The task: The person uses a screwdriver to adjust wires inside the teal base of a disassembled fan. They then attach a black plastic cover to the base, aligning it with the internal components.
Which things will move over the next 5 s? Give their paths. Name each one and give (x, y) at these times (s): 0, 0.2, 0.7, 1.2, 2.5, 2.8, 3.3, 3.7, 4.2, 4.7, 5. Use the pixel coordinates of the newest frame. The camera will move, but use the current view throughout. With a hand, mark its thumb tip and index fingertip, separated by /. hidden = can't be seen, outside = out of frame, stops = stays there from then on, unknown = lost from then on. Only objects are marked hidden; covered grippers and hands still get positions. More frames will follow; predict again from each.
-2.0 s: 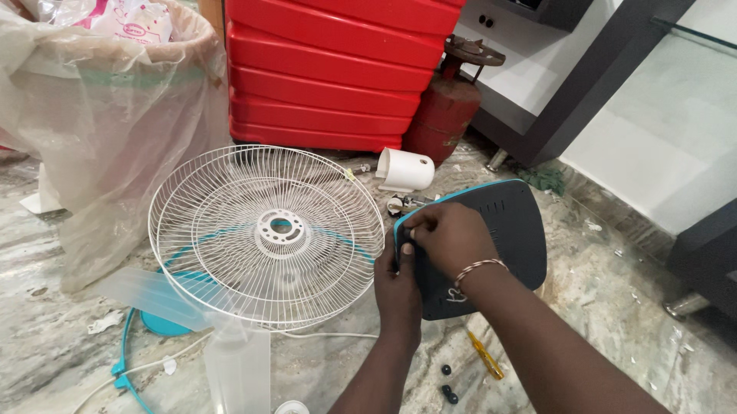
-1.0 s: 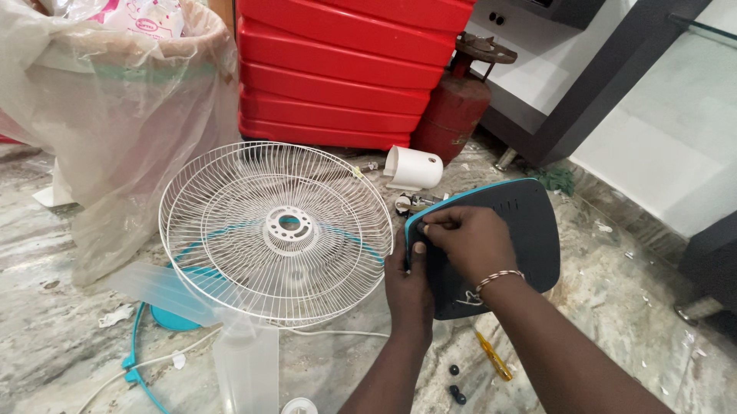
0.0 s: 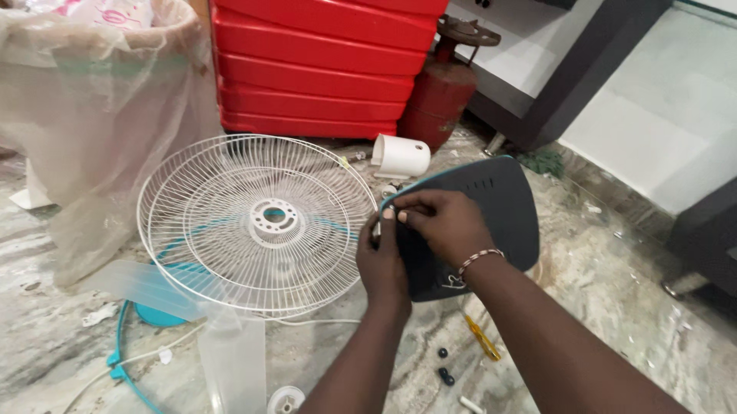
teal fan base with black plastic cover: (463, 228) (468, 227) (482, 235) (475, 229) (473, 226) (474, 228) (472, 231) (472, 233) (478, 232) stops
yellow screwdriver: (481, 337) (481, 337) (480, 341) (472, 344) (437, 225) (431, 222) (413, 219) hidden hidden hidden hidden
left hand: (386, 212)/(388, 209) (391, 210)/(391, 216) (409, 219)/(404, 225) (401, 215)/(412, 219) (397, 212)/(407, 209) (398, 215)/(410, 209) (396, 218)/(408, 211) (397, 220)/(408, 210) (410, 226)/(411, 209) (409, 224)/(403, 200) (402, 223)/(397, 202)
right hand: (404, 216)/(400, 204) (419, 245)/(413, 235) (487, 353)/(488, 336) (477, 359)/(487, 345) (446, 230)/(452, 233) (437, 226)/(449, 237) (426, 220)/(441, 224) (421, 220)/(427, 213) (414, 231)/(423, 225) (413, 225)/(421, 223) (418, 227)/(429, 220)

